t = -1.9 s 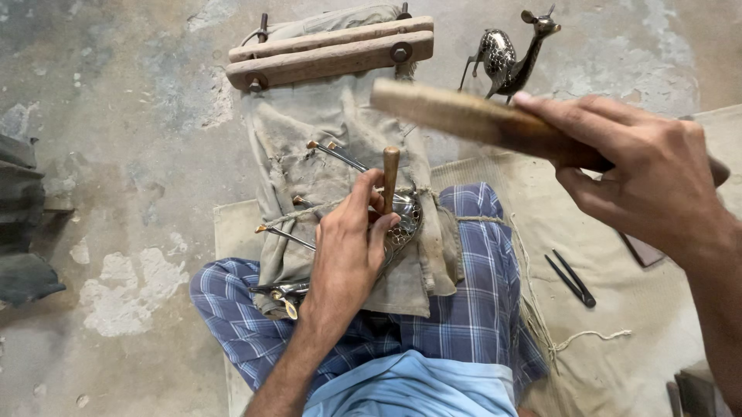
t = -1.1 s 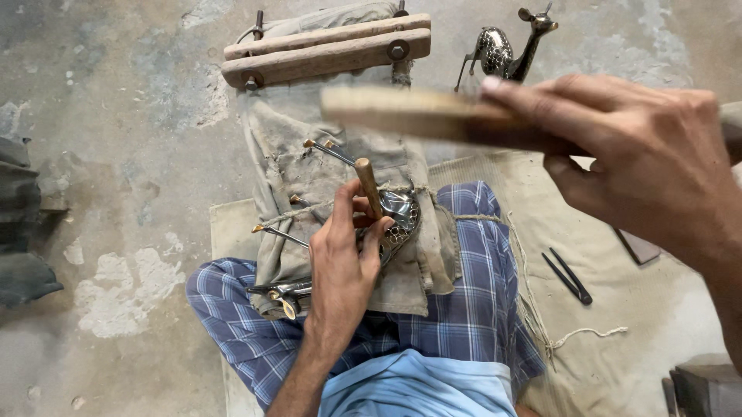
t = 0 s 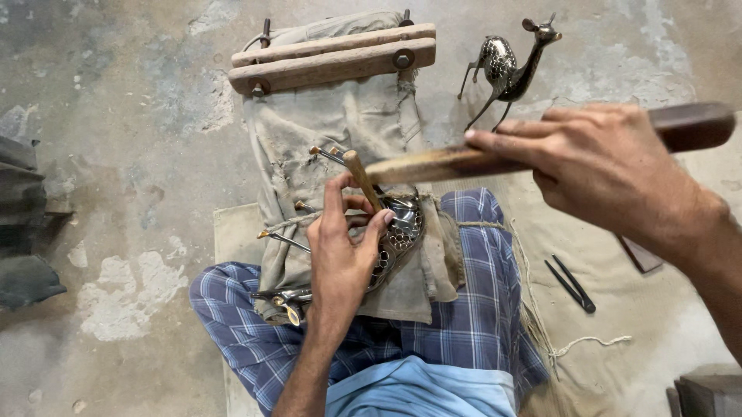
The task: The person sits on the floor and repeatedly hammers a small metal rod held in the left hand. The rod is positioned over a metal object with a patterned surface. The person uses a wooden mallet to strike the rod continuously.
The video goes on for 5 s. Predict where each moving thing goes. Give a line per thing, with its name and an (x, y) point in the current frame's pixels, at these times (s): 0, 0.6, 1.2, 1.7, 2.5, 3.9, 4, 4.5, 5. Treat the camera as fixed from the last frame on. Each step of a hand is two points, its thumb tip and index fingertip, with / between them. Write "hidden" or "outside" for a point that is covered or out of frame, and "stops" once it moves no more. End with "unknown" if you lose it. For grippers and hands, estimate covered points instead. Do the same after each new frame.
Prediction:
wooden mallet stick: (545, 147) (510, 95) (555, 131) (567, 182) (527, 245) (549, 195) (547, 181) (542, 141) (590, 254)
small metal punch rod: (365, 185) (364, 188) (404, 176) (439, 189) (458, 216) (442, 181) (438, 181) (419, 171) (391, 158)
left hand: (386, 212)/(358, 177) (388, 211)/(360, 182) (407, 216)/(400, 172) (415, 221)/(432, 183) (424, 236)/(460, 203) (395, 212)/(423, 184) (391, 214)/(420, 184) (400, 207)/(407, 179) (399, 201)/(393, 157)
right hand: (536, 148)/(480, 135) (503, 96)/(448, 87) (572, 159)/(540, 111) (559, 219)/(576, 165) (526, 278)/(536, 228) (544, 235)/(544, 182) (548, 219)/(549, 164) (548, 186)/(545, 118) (504, 279)/(519, 261)

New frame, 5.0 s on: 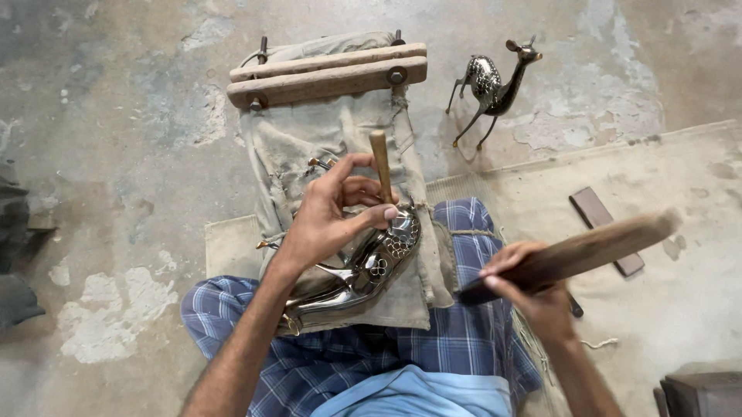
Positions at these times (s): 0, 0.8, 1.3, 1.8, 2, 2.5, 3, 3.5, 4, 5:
wooden mallet stick: (568, 257) (519, 250) (538, 265) (574, 245) (567, 233) (565, 239) (561, 176) (550, 168) (571, 180) (607, 231)
small metal punch rod: (383, 169) (451, 224) (461, 242) (452, 212) (449, 205) (403, 185) (389, 194) (395, 191) (401, 192) (451, 212)
left hand: (391, 210)/(384, 168) (418, 238)/(455, 214) (418, 224)/(468, 226) (421, 226)/(455, 200) (414, 222)/(445, 196) (408, 212)/(404, 171) (405, 214)/(383, 159) (409, 214)/(397, 182) (407, 215)/(401, 185) (422, 232)/(453, 197)
right hand: (490, 284)/(504, 267) (529, 290)/(544, 244) (556, 281)/(582, 265) (571, 268)/(610, 231) (578, 260)/(608, 219) (576, 258)/(546, 208) (607, 196)/(550, 130) (583, 191)/(523, 130) (604, 206)/(560, 144) (574, 262)/(607, 211)

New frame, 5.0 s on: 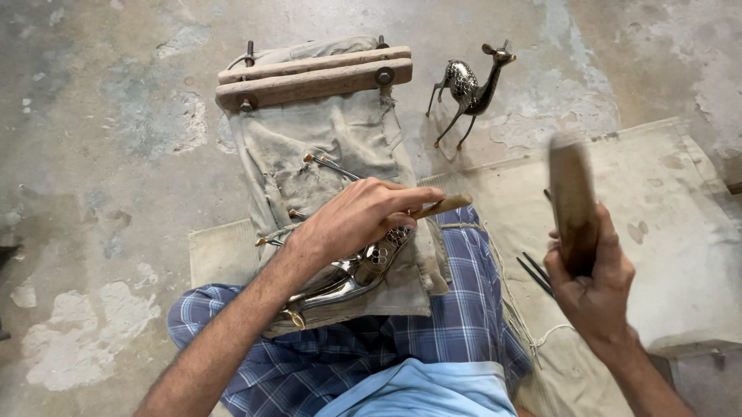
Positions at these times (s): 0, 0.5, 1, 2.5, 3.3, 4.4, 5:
wooden mallet stick: (576, 220) (549, 242) (521, 256) (515, 216) (503, 169) (491, 125) (488, 113)
small metal punch rod: (441, 207) (449, 215) (449, 223) (427, 179) (364, 186) stops
left hand: (414, 228)/(441, 194) (413, 229)/(451, 202) (411, 224)/(446, 212) (407, 203)/(418, 181) (387, 203)/(366, 185) (387, 202)/(363, 194) (388, 202)/(367, 189)
right hand: (549, 251)/(576, 202) (524, 272)/(550, 224) (512, 282)/(543, 239) (519, 255)/(530, 200) (522, 198)/(522, 148) (510, 147)/(444, 103) (486, 117)/(421, 100)

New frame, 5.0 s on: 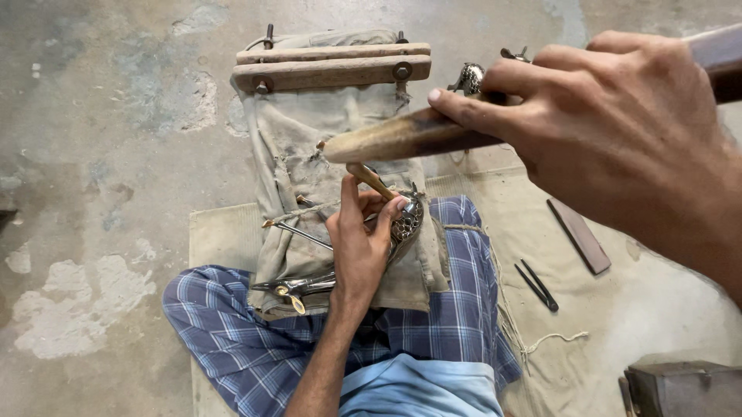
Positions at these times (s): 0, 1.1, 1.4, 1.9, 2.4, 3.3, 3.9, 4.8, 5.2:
wooden mallet stick: (510, 111) (530, 164) (552, 193) (546, 231) (557, 298) (528, 261) (521, 259) (523, 249) (547, 198)
small metal punch rod: (372, 181) (414, 182) (429, 190) (451, 209) (445, 184) (455, 227) (455, 212) (416, 176) (407, 183)
left hand: (399, 197)/(381, 183) (411, 203)/(413, 164) (420, 209)/(431, 173) (422, 213)/(455, 196) (422, 205)/(446, 180) (413, 226)/(453, 216) (416, 222)/(451, 201) (418, 203)/(420, 164) (413, 204)/(411, 176)
right hand: (507, 115)/(447, 95) (549, 198)/(532, 151) (557, 205)/(554, 165) (540, 250)/(578, 217) (478, 302)/(494, 294) (511, 284)/(542, 269) (513, 293)/(530, 268) (524, 283)/(533, 232) (567, 230)/(567, 182)

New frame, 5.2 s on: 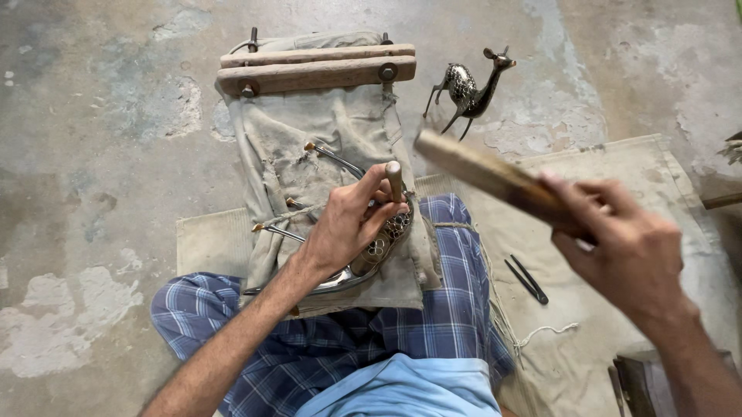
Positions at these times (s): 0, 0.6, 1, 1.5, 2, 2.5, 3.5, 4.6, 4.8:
wooden mallet stick: (533, 197) (555, 163) (554, 166) (540, 137) (554, 161) (546, 215) (540, 258) (499, 246) (523, 234)
small metal punch rod: (395, 184) (396, 185) (392, 177) (392, 177) (402, 174) (426, 194) (448, 231) (397, 165) (409, 173)
left hand: (402, 204)/(399, 176) (401, 203)/(398, 175) (405, 202)/(393, 167) (406, 203)/(392, 177) (404, 199)/(400, 158) (410, 217)/(427, 178) (420, 223)/(455, 218) (389, 194)/(399, 147) (397, 204)/(409, 166)
right hand: (554, 228)/(553, 181) (577, 194)/(564, 122) (584, 191)/(547, 137) (566, 172)/(534, 109) (575, 199)/(565, 133) (563, 248)/(568, 196) (542, 272)/(561, 243) (467, 290)/(472, 269) (484, 269)/(493, 251)

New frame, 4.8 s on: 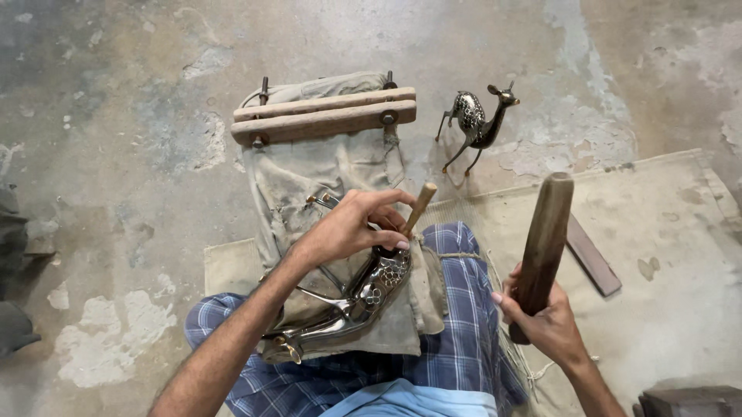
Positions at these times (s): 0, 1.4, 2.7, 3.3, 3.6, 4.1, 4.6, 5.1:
wooden mallet stick: (540, 261) (549, 222) (500, 157) (493, 136) (522, 181) (527, 218) (530, 236) (536, 238)
small metal punch rod: (417, 211) (433, 221) (382, 188) (385, 191) (396, 194) (421, 208) (422, 211) (416, 202)
left hand: (406, 243)/(418, 203) (404, 245)/(430, 214) (394, 220)/(381, 185) (393, 222)/(384, 188) (397, 226)/(397, 195) (405, 237)/(421, 200) (405, 239)/(424, 202) (401, 231)/(420, 196)
right hand: (499, 297)/(509, 276) (529, 246)/(553, 196) (515, 187)/(493, 143) (503, 171)/(482, 120) (537, 208)/(502, 168) (532, 250)/(524, 200) (542, 271)/(541, 216) (538, 259)/(534, 211)

